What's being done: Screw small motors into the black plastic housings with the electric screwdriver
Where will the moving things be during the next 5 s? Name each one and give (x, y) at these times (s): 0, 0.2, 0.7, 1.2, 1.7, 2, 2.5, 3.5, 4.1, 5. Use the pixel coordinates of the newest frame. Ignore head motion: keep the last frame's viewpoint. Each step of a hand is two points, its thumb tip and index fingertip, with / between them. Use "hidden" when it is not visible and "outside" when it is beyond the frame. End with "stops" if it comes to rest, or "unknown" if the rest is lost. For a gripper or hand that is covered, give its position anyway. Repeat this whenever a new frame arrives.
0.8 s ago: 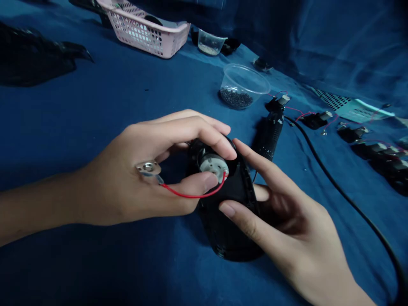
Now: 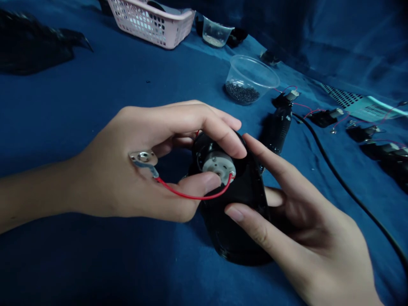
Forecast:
black plastic housing: (235, 202) (234, 197) (238, 205) (238, 187) (246, 220) (248, 222) (251, 224) (261, 222) (263, 219) (258, 216)
small motor with red wires: (219, 167) (217, 168) (223, 163) (209, 175) (211, 208) (213, 210) (214, 211) (225, 207) (228, 202) (225, 200)
left hand: (210, 172)/(236, 154) (205, 177)/(237, 154) (222, 172)/(235, 149) (211, 190)/(202, 171) (211, 227)/(204, 206) (215, 230)/(207, 206) (216, 227)/(211, 209) (233, 248)/(242, 188) (234, 236)/(239, 190) (229, 232)/(237, 187)
right hand: (233, 209)/(246, 138) (234, 215)/(255, 135) (237, 201)/(240, 140) (303, 114)/(301, 124) (326, 94)/(334, 93) outside unknown

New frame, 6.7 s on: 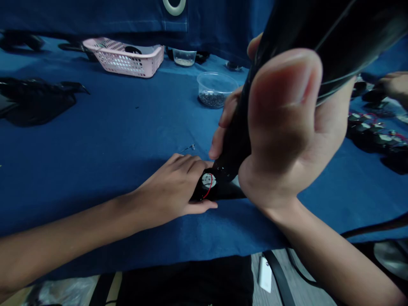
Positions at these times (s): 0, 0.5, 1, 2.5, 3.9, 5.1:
black plastic housing: (226, 190) (227, 189) (227, 189) (208, 151) (241, 183) (231, 171)
small motor with red wires: (208, 180) (208, 181) (208, 181) (229, 154) (223, 158) (207, 166)
black electric screwdriver: hidden hidden hidden hidden outside (303, 88)
left hand: (217, 204)/(214, 168) (216, 204)/(215, 168) (216, 203)/(212, 169) (207, 186)/(209, 186) (220, 180)/(240, 152) (217, 186)/(219, 161)

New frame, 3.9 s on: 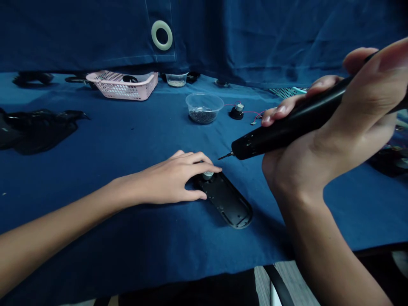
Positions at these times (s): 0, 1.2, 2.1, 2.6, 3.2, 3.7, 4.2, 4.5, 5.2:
black plastic housing: (224, 197) (216, 185) (216, 186) (216, 186) (216, 185) (216, 183) (215, 183) (222, 182) (242, 192)
small motor with red wires: (208, 174) (195, 182) (195, 181) (195, 180) (195, 181) (195, 182) (195, 181) (192, 171) (194, 171)
black electric screwdriver: (312, 113) (238, 129) (196, 83) (198, 78) (213, 66) hidden (298, 97) (244, 131) (241, 131)
left hand: (206, 196)/(223, 167) (204, 201)/(206, 176) (204, 203)/(201, 180) (202, 201)/(197, 183) (202, 200)/(196, 185) (204, 201)/(205, 177) (204, 201)/(207, 170) (188, 182)/(219, 153) (191, 191)/(234, 140)

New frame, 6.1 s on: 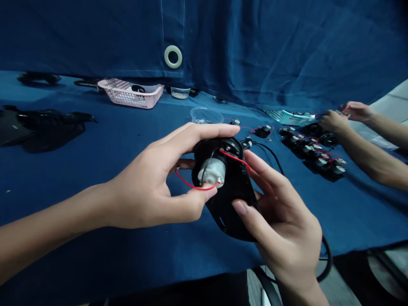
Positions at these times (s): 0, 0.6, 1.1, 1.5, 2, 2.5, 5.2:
small motor with red wires: (212, 173) (212, 170) (214, 168) (218, 162) (220, 157) (224, 162) hidden
left hand: (211, 186)/(237, 130) (215, 180)/(234, 130) (217, 179)/(229, 134) (224, 175)/(228, 138) (225, 170)/(226, 137) (228, 174)/(226, 132) unknown
right hand: (235, 201)/(251, 156) (231, 199)/(245, 155) (232, 197)/(238, 158) (232, 192)/(232, 159) (230, 190)/(230, 159) (231, 193)/(235, 158) (268, 185)/(252, 177)

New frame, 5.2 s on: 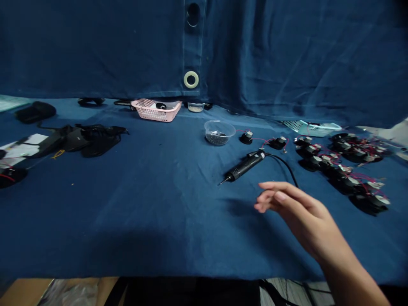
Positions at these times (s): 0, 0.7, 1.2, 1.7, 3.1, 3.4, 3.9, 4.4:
small motor with red wires: (375, 203) (367, 191) (358, 182) (340, 163) (209, 181) (208, 175) (211, 169) (220, 164)
right hand: (273, 194)/(259, 186) (343, 189)/(365, 188) unknown

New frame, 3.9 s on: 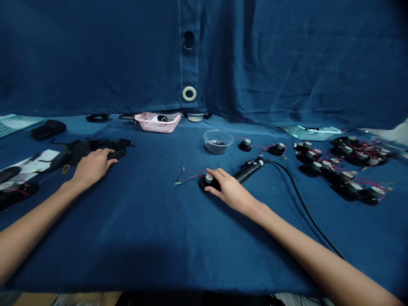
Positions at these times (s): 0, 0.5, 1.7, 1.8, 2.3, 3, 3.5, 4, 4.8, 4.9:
small motor with red wires: (209, 180) (218, 175) (204, 180) stops
black plastic housing: (110, 155) (111, 156) (189, 185) (189, 185) (189, 185) (191, 186) stops
left hand: (119, 158)/(113, 152) (113, 156)/(112, 150) (196, 198)/(194, 173) (196, 197)/(195, 174) (195, 194)/(196, 181) (196, 200)/(194, 188) (196, 199)/(195, 188) (193, 197)/(194, 185) stops
right hand: (206, 188)/(204, 170) (214, 183)/(211, 165) (206, 186)/(203, 172) (207, 185)/(200, 175) (204, 187)/(201, 182) (203, 187)/(201, 181) stops

